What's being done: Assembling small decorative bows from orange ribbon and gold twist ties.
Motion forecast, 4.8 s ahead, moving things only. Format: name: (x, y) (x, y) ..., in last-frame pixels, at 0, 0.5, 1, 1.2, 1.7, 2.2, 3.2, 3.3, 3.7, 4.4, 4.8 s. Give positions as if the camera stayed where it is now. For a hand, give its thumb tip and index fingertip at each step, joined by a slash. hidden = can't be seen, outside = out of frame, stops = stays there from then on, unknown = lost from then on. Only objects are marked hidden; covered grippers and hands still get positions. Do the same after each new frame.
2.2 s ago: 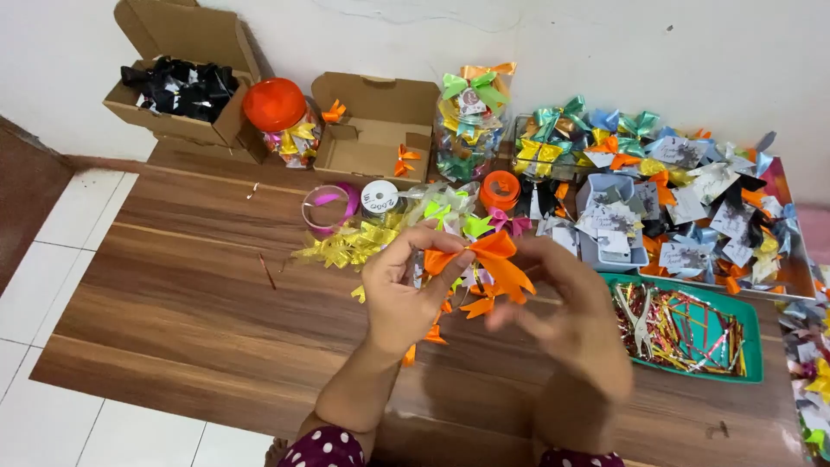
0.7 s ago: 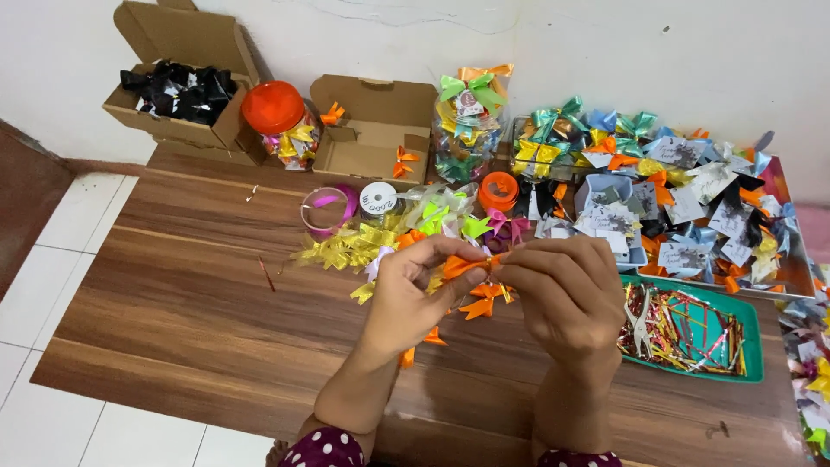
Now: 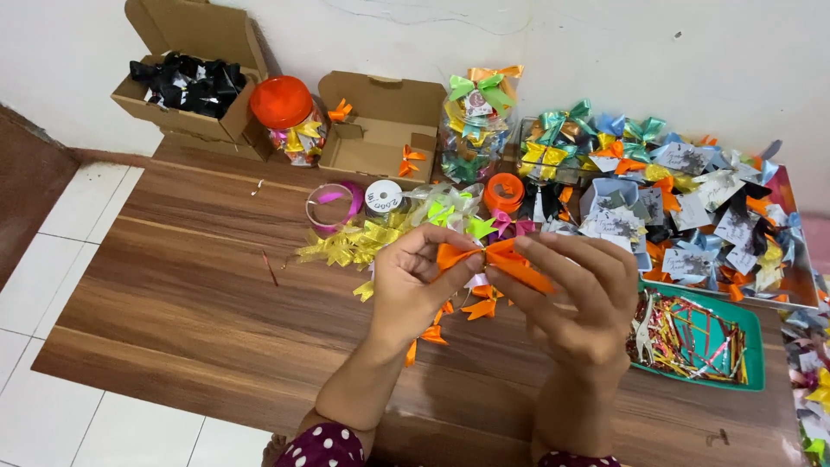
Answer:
orange ribbon bow with gold twist tie: (485, 257) (493, 256) (497, 256) (500, 258) (501, 263) (506, 278) (486, 256) (487, 253) (503, 281) (510, 282) (501, 279)
left hand: (479, 259)/(470, 246) (487, 273)/(480, 256) (490, 272)/(483, 259) (493, 276)/(488, 263) (492, 283)/(488, 269) (496, 291)/(493, 278) (488, 262)/(479, 249) (481, 259)/(477, 247) (501, 286)/(501, 286) (497, 292)/(505, 296) (488, 281)/(495, 277)
right hand: (503, 263)/(494, 282) (493, 267)/(507, 265) (498, 275)/(508, 261) (498, 279)/(510, 269) (500, 282)/(512, 276) (503, 284)/(512, 270) (509, 253)/(497, 290) (507, 265)/(498, 295) (524, 254)/(512, 278) (516, 269)/(514, 274) (502, 283)/(504, 255)

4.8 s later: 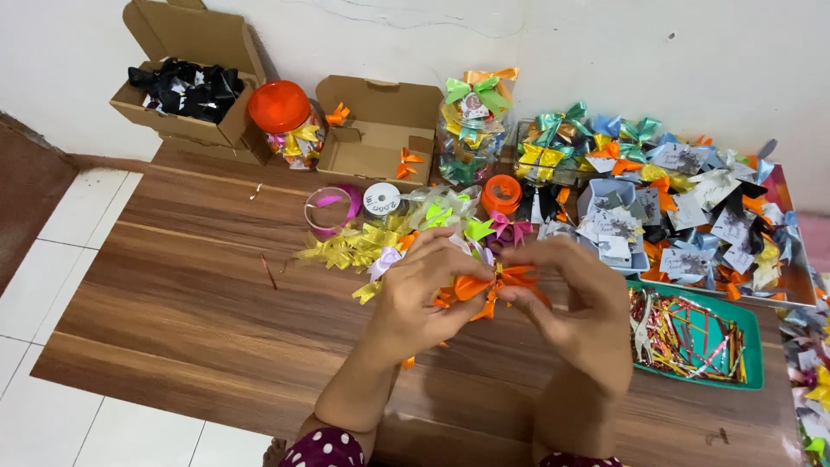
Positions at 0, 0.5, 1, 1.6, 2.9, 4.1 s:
left hand: (485, 282)/(492, 278) (487, 297)/(489, 277) (494, 303)/(488, 286) (503, 300)/(498, 297) (504, 303)/(501, 265) (472, 257)/(468, 276)
right hand: (499, 284)/(501, 256) (508, 289)/(517, 276) (507, 298)/(516, 289) (502, 278)/(505, 291) (525, 330)/(507, 258) (483, 271)/(485, 262)

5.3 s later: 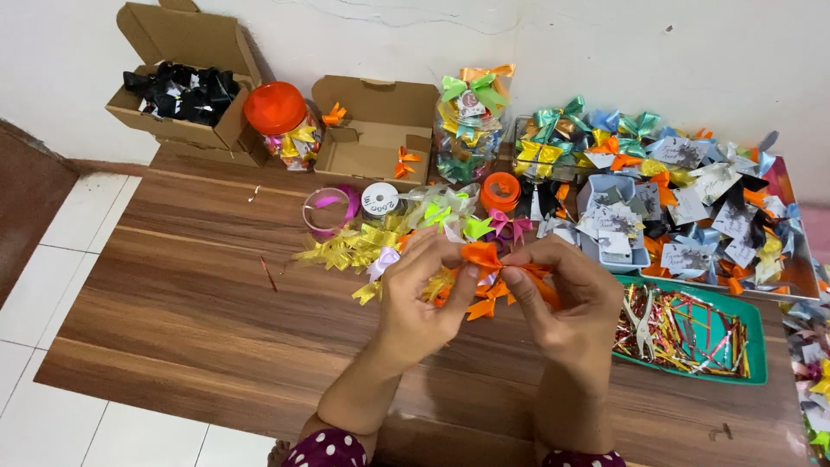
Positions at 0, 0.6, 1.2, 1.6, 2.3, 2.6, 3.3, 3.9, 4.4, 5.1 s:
orange ribbon bow with gold twist tie: (501, 265) (499, 272) (501, 265) (502, 261) (495, 253) (491, 249) (491, 258) (478, 257) (454, 244) (464, 252)
small printed paper tag: hidden hidden hidden hidden hidden hidden hidden (641, 200) (572, 291) (493, 291)
left hand: (479, 261)/(484, 256) (500, 288)/(489, 270) (501, 274)/(489, 231) (497, 271)/(492, 256) (481, 249)/(481, 246) (480, 246)/(480, 243) (478, 257)/(478, 253) (465, 267)/(459, 253) (441, 256)/(437, 246) (447, 267)/(442, 250)
right hand: (501, 264)/(503, 261) (501, 273)/(500, 272) (507, 267)/(504, 259) (504, 273)/(531, 216) (491, 267)/(538, 191) (488, 270)/(533, 186) (607, 232)/(632, 210) (651, 221)/(662, 207) (557, 300)/(580, 278) (487, 309)/(513, 270)

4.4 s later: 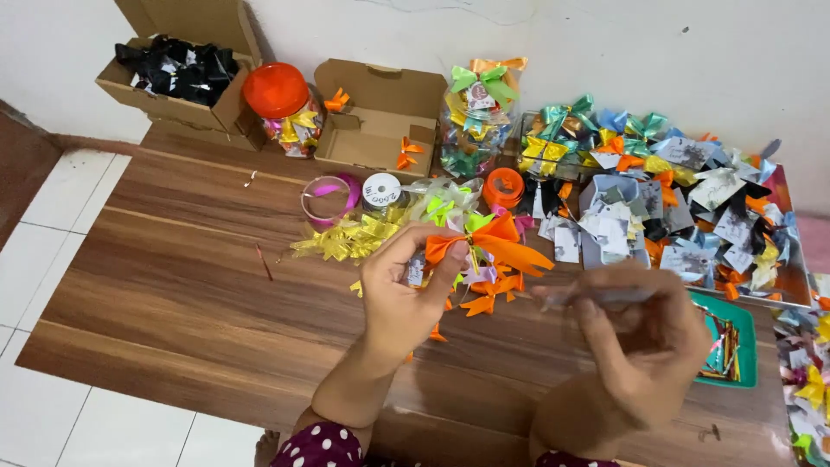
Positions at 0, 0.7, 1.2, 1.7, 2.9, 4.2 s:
orange ribbon bow with gold twist tie: (477, 241) (486, 250) (490, 252) (519, 265) (503, 251) (513, 270)
small printed paper tag: (594, 296) (510, 291) (510, 287) (527, 290) (511, 281) (520, 291)
left hand: (463, 252)/(460, 242) (467, 263)/(463, 246) (472, 265)/(469, 250) (487, 301)/(496, 273) (491, 267)/(486, 253) (511, 280)/(517, 271)
right hand: (577, 303)/(604, 283) (502, 308)/(532, 271) (503, 307)/(539, 269) (526, 288)/(598, 258) (529, 263)/(548, 243) (527, 246)/(516, 269)

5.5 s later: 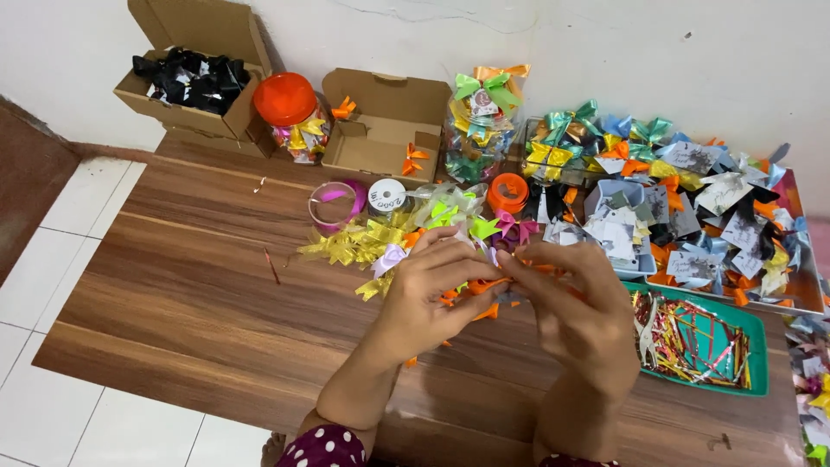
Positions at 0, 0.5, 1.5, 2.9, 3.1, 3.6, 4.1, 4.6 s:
orange ribbon bow with gold twist tie: (503, 278) (513, 279) (496, 227) (394, 144) stops
small printed paper tag: (510, 296) (512, 292) (485, 261) (382, 152) stops
sheer white ribbon strip: hidden hidden hidden (523, 268) (514, 262) (505, 241) (557, 227) (489, 226)
left hand: (502, 287)/(503, 279) (503, 290)/(506, 276) (468, 244)/(471, 230) (457, 242)/(458, 208) (499, 283)/(503, 261) (478, 250)/(479, 238) (488, 303)/(490, 251) (480, 248)/(466, 239)
right hand: (522, 263)/(503, 263) (519, 280)/(532, 267) (490, 268)/(509, 202) (513, 237)/(512, 222) (524, 250)/(530, 244) (538, 288)/(535, 200) (610, 243)/(626, 199) (500, 250)/(537, 201)

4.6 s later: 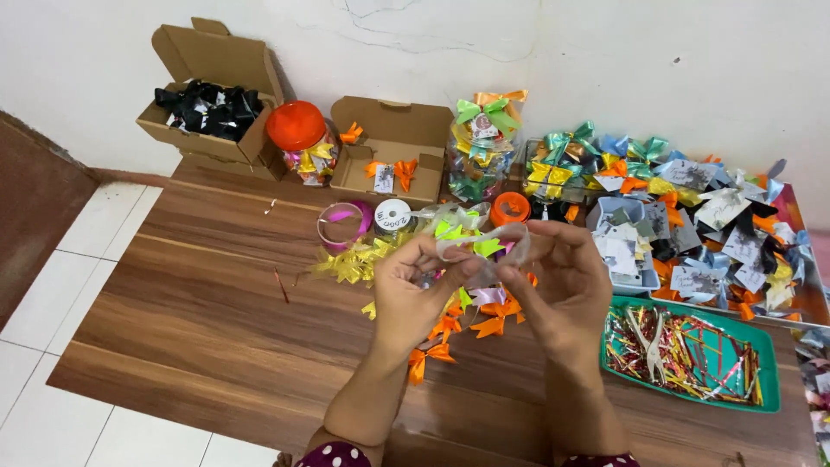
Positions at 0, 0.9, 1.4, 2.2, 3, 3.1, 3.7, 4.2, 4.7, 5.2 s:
sheer white ribbon strip: (485, 246) (475, 259) (474, 281) (477, 269) (492, 272) (497, 273) (498, 272) (486, 284) (493, 279) (501, 283)
left hand: (477, 267)/(464, 259) (487, 294)/(475, 263) (496, 299)/(490, 278) (483, 276)/(475, 266) (490, 282)/(495, 269) (489, 284)/(496, 271) (492, 287)/(496, 266) (485, 294)/(495, 269) (511, 295)/(502, 271) (512, 300)/(504, 277)
right hand: (496, 269)/(528, 222) (501, 277)/(493, 280) (516, 268)/(501, 287) (499, 280)/(527, 227) (506, 279)/(506, 249) (506, 278)/(511, 256) (509, 281)/(507, 259) (512, 286)/(504, 287) (517, 283)/(512, 279) (525, 286)/(516, 259)

